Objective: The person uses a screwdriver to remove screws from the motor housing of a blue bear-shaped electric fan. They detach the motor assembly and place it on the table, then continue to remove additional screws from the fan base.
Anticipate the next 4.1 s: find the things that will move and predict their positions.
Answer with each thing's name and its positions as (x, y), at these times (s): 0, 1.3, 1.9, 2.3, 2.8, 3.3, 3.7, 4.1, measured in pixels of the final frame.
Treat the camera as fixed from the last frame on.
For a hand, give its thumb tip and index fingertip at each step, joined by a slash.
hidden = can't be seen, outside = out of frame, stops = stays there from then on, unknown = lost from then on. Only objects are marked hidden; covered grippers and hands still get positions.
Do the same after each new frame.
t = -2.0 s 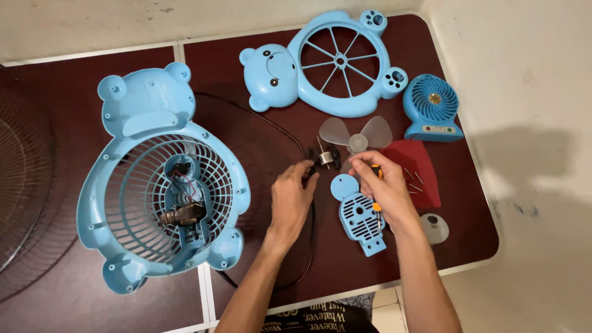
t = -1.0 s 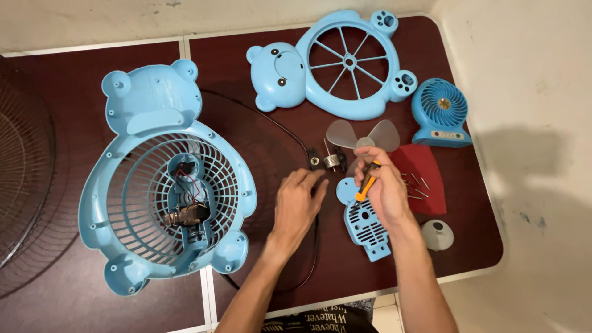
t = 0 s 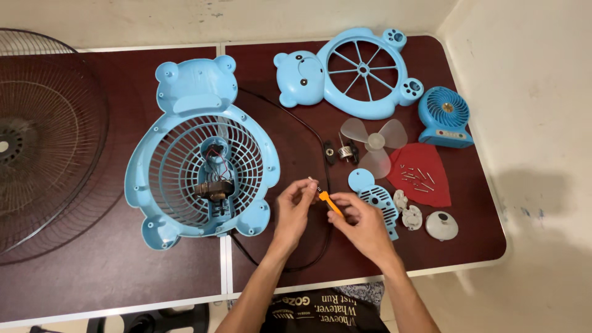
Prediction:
orange and black screwdriver: (328, 201) (367, 187) (411, 187) (437, 165) (430, 161) (443, 175) (444, 184) (418, 186)
left hand: (313, 185)/(318, 184) (341, 187)/(340, 184) (389, 193)/(389, 183) (418, 170)/(419, 163) (412, 169)/(413, 162) (398, 184)/(399, 177) (382, 197)/(383, 190) (364, 209)/(367, 201)
right hand: (332, 216)/(333, 197) (352, 193)/(348, 188) (393, 191)/(390, 189) (427, 167)/(430, 170) (420, 166)/(427, 167) (443, 181)/(441, 177) (442, 188)/(450, 183) (416, 194)/(424, 185)

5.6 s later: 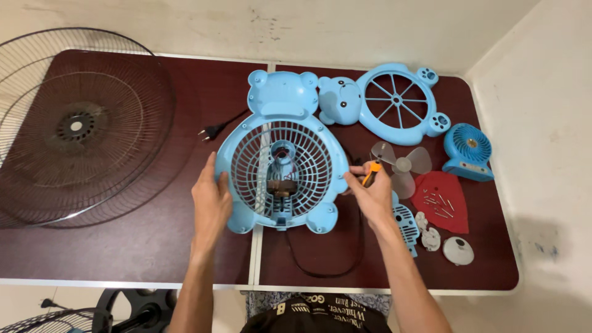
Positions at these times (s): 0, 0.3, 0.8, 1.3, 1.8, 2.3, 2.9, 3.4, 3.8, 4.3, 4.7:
orange and black screwdriver: (374, 169) (389, 178) (383, 184) (385, 185) (342, 174) (327, 179) (321, 183) (321, 179) stops
blue bear-shaped rear fan housing with grille: (282, 159) (297, 166) (297, 166) (292, 165) (302, 169) stops
dark motor stator with copper coil: (281, 187) (281, 187) (281, 187) (281, 187) (281, 187) (296, 186) stops
left hand: (223, 172)/(212, 152) (240, 174)/(230, 154) (239, 174)/(229, 153) (239, 173)/(225, 152) (282, 180)/(284, 173) (287, 192)/(289, 183) (286, 193)/(284, 182) (289, 184)/(286, 178) (285, 181)/(288, 175) (291, 191)/(287, 177) (291, 210)/(289, 169)
right hand: (347, 174)/(361, 170) (362, 182)/(375, 178) (360, 185)/(370, 187) (364, 184)/(375, 191) (322, 181)/(323, 177) (310, 192)/(315, 182) (310, 196)/(314, 184) (311, 187)/(315, 178) (313, 183)/(315, 175) (312, 192)/(315, 170) (313, 198)/(314, 166)

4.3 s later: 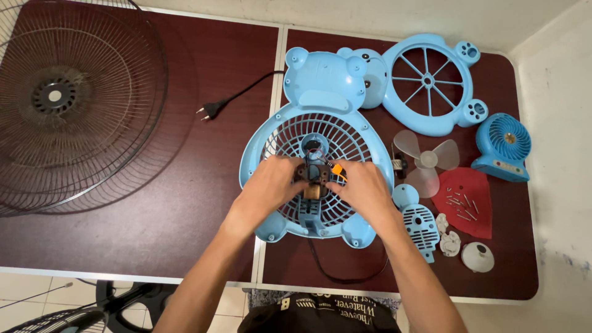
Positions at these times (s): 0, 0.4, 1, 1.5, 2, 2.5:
left hand: (304, 184)/(301, 168) (303, 204)/(303, 159) (303, 196)/(310, 165) (307, 188)/(309, 172) (297, 177)/(303, 162) (303, 169)/(303, 162)
right hand: (327, 186)/(332, 161) (328, 193)/(332, 157) (333, 186)/(339, 166) (338, 192)/(342, 178) (329, 177)/(332, 162) (328, 176)/(333, 162)

